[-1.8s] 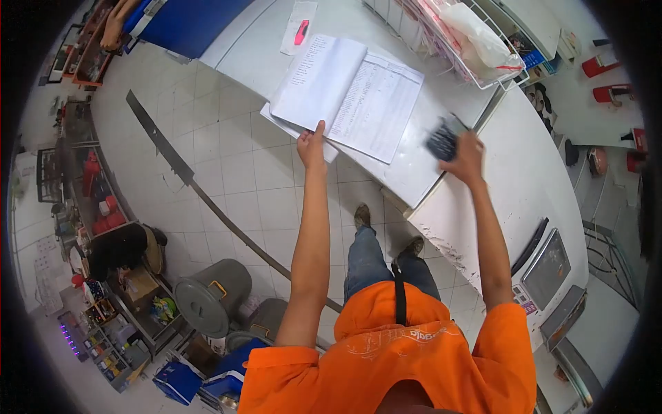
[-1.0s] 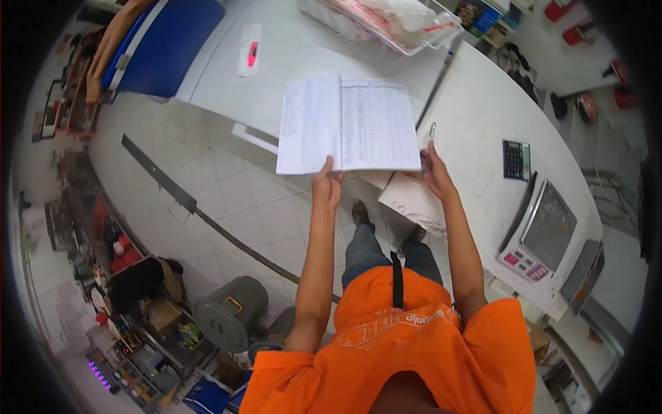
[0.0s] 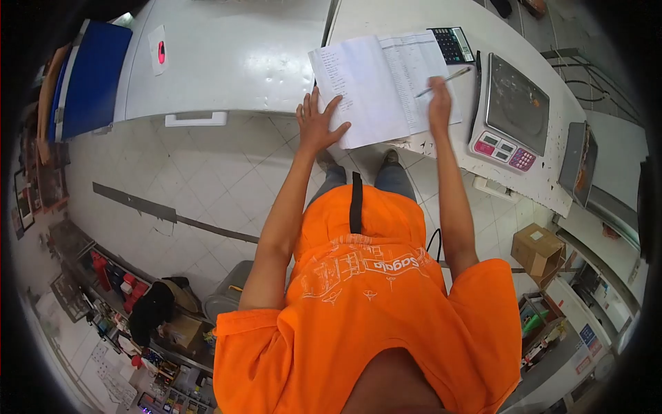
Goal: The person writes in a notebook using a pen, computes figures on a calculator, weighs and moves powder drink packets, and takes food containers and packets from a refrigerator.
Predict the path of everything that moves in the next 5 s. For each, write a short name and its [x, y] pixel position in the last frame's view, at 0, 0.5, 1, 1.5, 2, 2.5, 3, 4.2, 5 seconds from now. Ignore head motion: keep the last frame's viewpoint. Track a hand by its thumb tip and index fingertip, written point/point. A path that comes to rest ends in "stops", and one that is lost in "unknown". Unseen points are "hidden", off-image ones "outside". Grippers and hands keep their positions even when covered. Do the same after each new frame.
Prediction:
pen: [443, 83] [366, 128] [383, 128] [398, 141] [371, 130] [376, 127] [367, 127] stops
right hand: [433, 81]/[427, 86] [355, 121]/[353, 116] [371, 117]/[366, 112] [388, 125]/[383, 120] [351, 124]/[354, 120] [354, 123]/[358, 123] [347, 122]/[353, 122] stops

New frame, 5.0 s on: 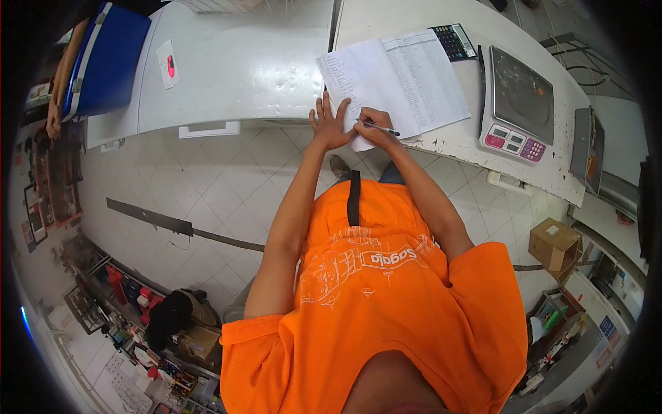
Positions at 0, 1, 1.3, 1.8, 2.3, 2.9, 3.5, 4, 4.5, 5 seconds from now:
pen: [379, 127] [406, 135] [382, 128] [412, 134] hidden hidden hidden [551, 220] [585, 213] [569, 223]
left hand: [358, 132]/[347, 99] [359, 132]/[347, 99] [360, 131]/[347, 99] [358, 132]/[346, 102] [365, 230]/[350, 225] [405, 252]/[394, 249] [456, 269]/[449, 264] [556, 237]/[554, 222] [587, 210]/[584, 210] [571, 213]/[568, 218]
right hand: [358, 124]/[365, 124] [385, 126]/[388, 127] [362, 123]/[366, 123] [390, 125]/[392, 130] [481, 194]/[484, 195] [490, 195]/[494, 197] [528, 219]/[525, 221] [554, 224]/[549, 223] [584, 211]/[581, 210] [606, 174]/[605, 174]

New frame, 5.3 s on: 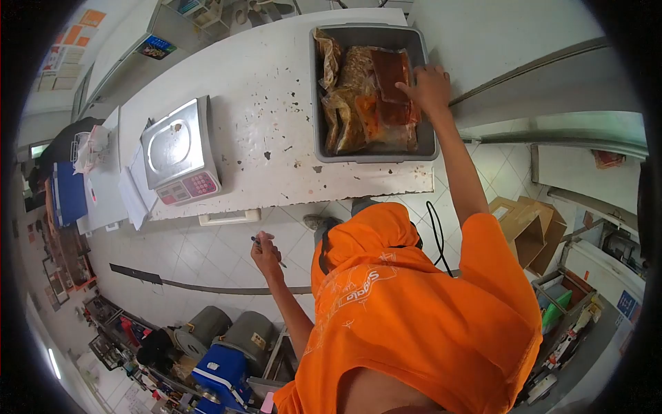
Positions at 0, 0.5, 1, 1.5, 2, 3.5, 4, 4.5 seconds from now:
pen: [269, 252] [271, 251] [272, 241] [310, 176] [351, 110] [292, 147] [296, 180] [442, 236]
clear packet of orange-yellow sauce: [379, 118] [379, 118] [379, 118] [379, 118] [378, 121] [336, 118] [389, 114] [501, 252]
clear packet of dark red sauce: [392, 78] [397, 76] [424, 52] [413, 69] [414, 74] [406, 73] stops
left hand: [260, 232]/[270, 241] [265, 232]/[274, 239] [265, 223]/[276, 227] [288, 197]/[291, 197] [355, 115]/[343, 120] [309, 140]/[302, 143] [313, 167]/[311, 163] [464, 232]/[457, 226]
right hand: [404, 80]/[417, 71] [414, 57]/[421, 57] [438, 28]/[442, 24] [440, 36]/[444, 32] [430, 60]/[436, 50] [339, 74]/[342, 67] [412, 57]/[405, 41] [575, 233]/[573, 209]

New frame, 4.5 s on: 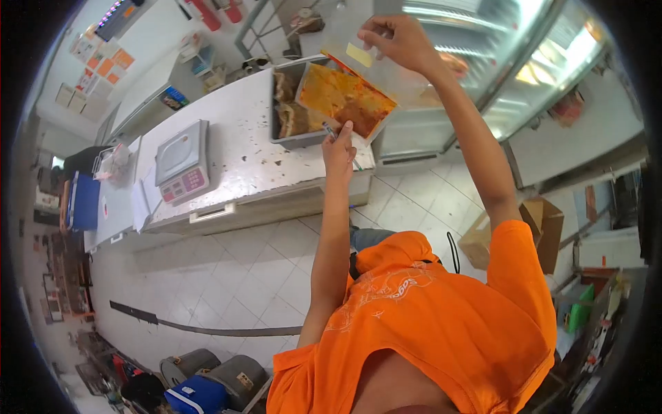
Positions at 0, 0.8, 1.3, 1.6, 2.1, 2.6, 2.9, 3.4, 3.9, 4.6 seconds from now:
pen: [333, 135] [456, 171] [501, 190] [502, 177] [512, 150] hidden hidden hidden hidden [569, 75]
clear packet of orange-yellow sauce: [348, 95] [429, 171] [483, 154] [485, 141] [504, 121] [520, 105] [518, 102] [514, 106] [520, 100] [578, 50]
glass refrigerator door: [543, 72] [543, 72] [544, 73] [554, 81] [599, 144] [602, 132] stops
metal food container with spoon: hidden hidden hidden hidden [561, 51] [561, 51] [562, 52] [544, 51] [538, 39] [538, 38]
left hand: [347, 124]/[346, 128] [431, 180]/[434, 181] [489, 165]/[491, 165] [491, 152]/[493, 154] [508, 131]/[506, 130] [526, 108]/[523, 108] [526, 105]/[522, 105] [521, 107]/[518, 108] [530, 102]/[525, 101] [573, 72]/[570, 71]
right hand: [360, 37]/[364, 37] [526, 74]/[534, 70] [527, 59]/[538, 54] [553, 85]/[557, 79] [616, 178]/[611, 171] [585, 94]/[590, 92] [557, 51]/[566, 56] [545, 56]/[547, 53] [545, 55]/[545, 50] [590, 65]/[587, 58]

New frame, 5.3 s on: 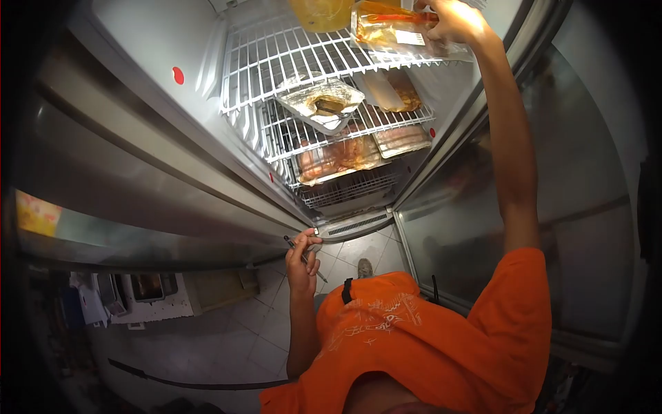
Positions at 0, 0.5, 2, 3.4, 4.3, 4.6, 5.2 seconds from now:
pen: [305, 259] [310, 243] hidden hidden [317, 238] [248, 346] [199, 386]
metal food container with spoon: [323, 105] [323, 105] [391, 96] [414, 107] hidden hidden hidden
clear packet of yellow-brown food: [391, 91] [391, 91] [419, 87] [420, 91] [412, 88] [412, 88] hidden
left hand: [302, 238]/[311, 230] [307, 221]/[316, 215] [371, 72]/[363, 76] [411, 79]/[370, 78] [324, 237]/[327, 228] [251, 338]/[254, 340] [199, 384]/[200, 380]
right hand: [431, 29]/[426, 12] [400, 78]/[409, 70] [447, 84]/[436, 83] [399, 101]/[417, 91] [382, 203]/[379, 200] [291, 321]/[286, 313] [212, 387]/[215, 382]

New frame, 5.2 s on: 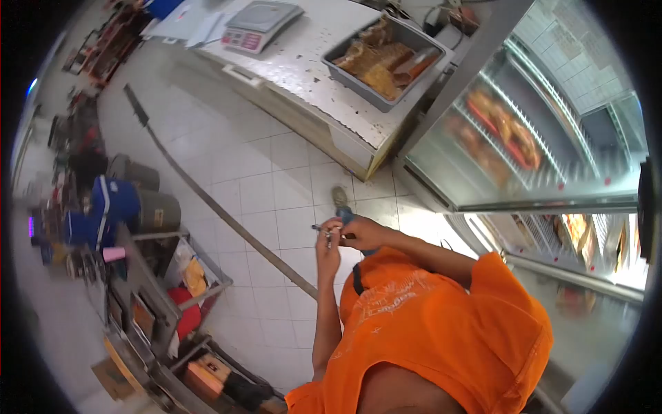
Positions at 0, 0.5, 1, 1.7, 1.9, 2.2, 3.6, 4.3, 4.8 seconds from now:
black calculator: hidden hidden hidden hidden hidden hidden outside [262, 11] [233, 6]
pen: [329, 229] [211, 164] [205, 101] [250, 66] [248, 65] [244, 72] [194, 83] [169, 126] [181, 108]
clear packet of dark red sauce: [417, 65] [417, 65] [412, 59] [414, 52] [402, 46] [402, 55] hidden hidden hidden
left hand: [338, 229]/[340, 224] [202, 159]/[216, 163] [200, 91]/[209, 100] [248, 56]/[254, 67] [246, 56]/[253, 65] [241, 62]/[251, 71] [195, 78]/[194, 86] [171, 122]/[170, 130] [183, 106]/[180, 115]
right hand: [340, 244]/[345, 240] [273, 108]/[274, 104] [417, 59]/[422, 54] [421, 45]/[423, 44] [393, 52]/[402, 46] [396, 62]/[407, 54] [244, 8]/[245, 8] [267, 5]/[273, 7] [243, 1]/outside

